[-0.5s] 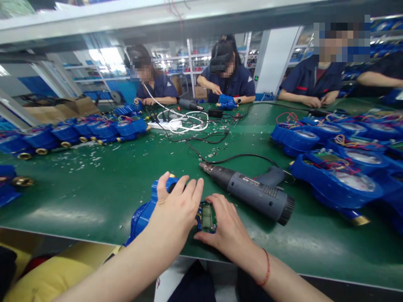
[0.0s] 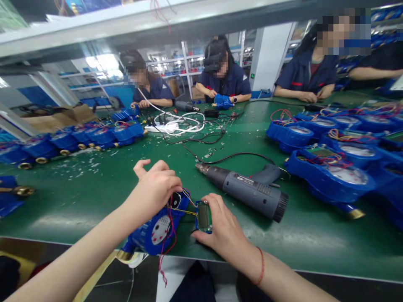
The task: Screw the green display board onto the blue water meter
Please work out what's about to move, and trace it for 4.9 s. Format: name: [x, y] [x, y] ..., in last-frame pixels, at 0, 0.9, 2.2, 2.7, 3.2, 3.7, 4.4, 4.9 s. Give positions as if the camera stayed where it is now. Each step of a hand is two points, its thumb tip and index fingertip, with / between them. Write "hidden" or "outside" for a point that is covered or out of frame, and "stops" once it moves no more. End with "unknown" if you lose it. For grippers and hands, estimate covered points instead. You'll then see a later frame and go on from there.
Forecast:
left hand: [177, 185]/[178, 195] [176, 187]/[180, 198] [192, 256]/[192, 233] [199, 236]/[187, 202] [198, 233]/[183, 205] [201, 227]/[193, 217] [208, 222]/[189, 202] unknown
right hand: [196, 236]/[201, 203] [197, 236]/[205, 199] [199, 233]/[198, 192] [210, 226]/[198, 189] [214, 236]/[199, 197] [194, 167]/[194, 167] [212, 200]/[206, 201] [210, 214]/[202, 220]

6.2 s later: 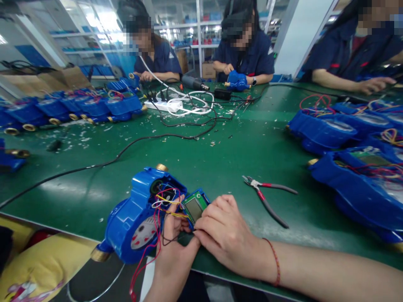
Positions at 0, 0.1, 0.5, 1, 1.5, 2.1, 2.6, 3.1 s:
right hand: [196, 229]/[198, 232] [198, 221]/[200, 227] [213, 207]/[208, 212] [211, 194]/[209, 201] [209, 196]/[209, 203] [209, 196]/[208, 203] [211, 198]/[209, 205] [197, 235]/[196, 238]

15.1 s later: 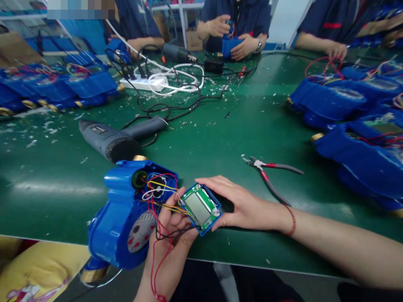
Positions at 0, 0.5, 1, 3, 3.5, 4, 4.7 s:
orange-handled screwdriver: hidden hidden hidden hidden hidden [229, 108] [237, 139]
left hand: [200, 218]/[180, 188] [191, 213]/[178, 191] [202, 225]/[179, 187] unknown
right hand: [210, 235]/[193, 183] [210, 235]/[194, 185] [206, 234]/[198, 184] [225, 92]/[229, 88] [230, 97]/[233, 93] [231, 104]/[232, 97] [245, 153]/[250, 152]

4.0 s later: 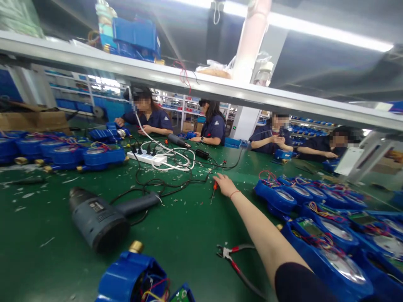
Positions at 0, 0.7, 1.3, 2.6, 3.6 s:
orange-handled screwdriver: [214, 189] [224, 235] [238, 261] [219, 258] outside
right hand: [215, 187]/[216, 181] [230, 251]/[234, 247] [239, 272]/[252, 275] [206, 279]/[210, 284] outside/[190, 289]

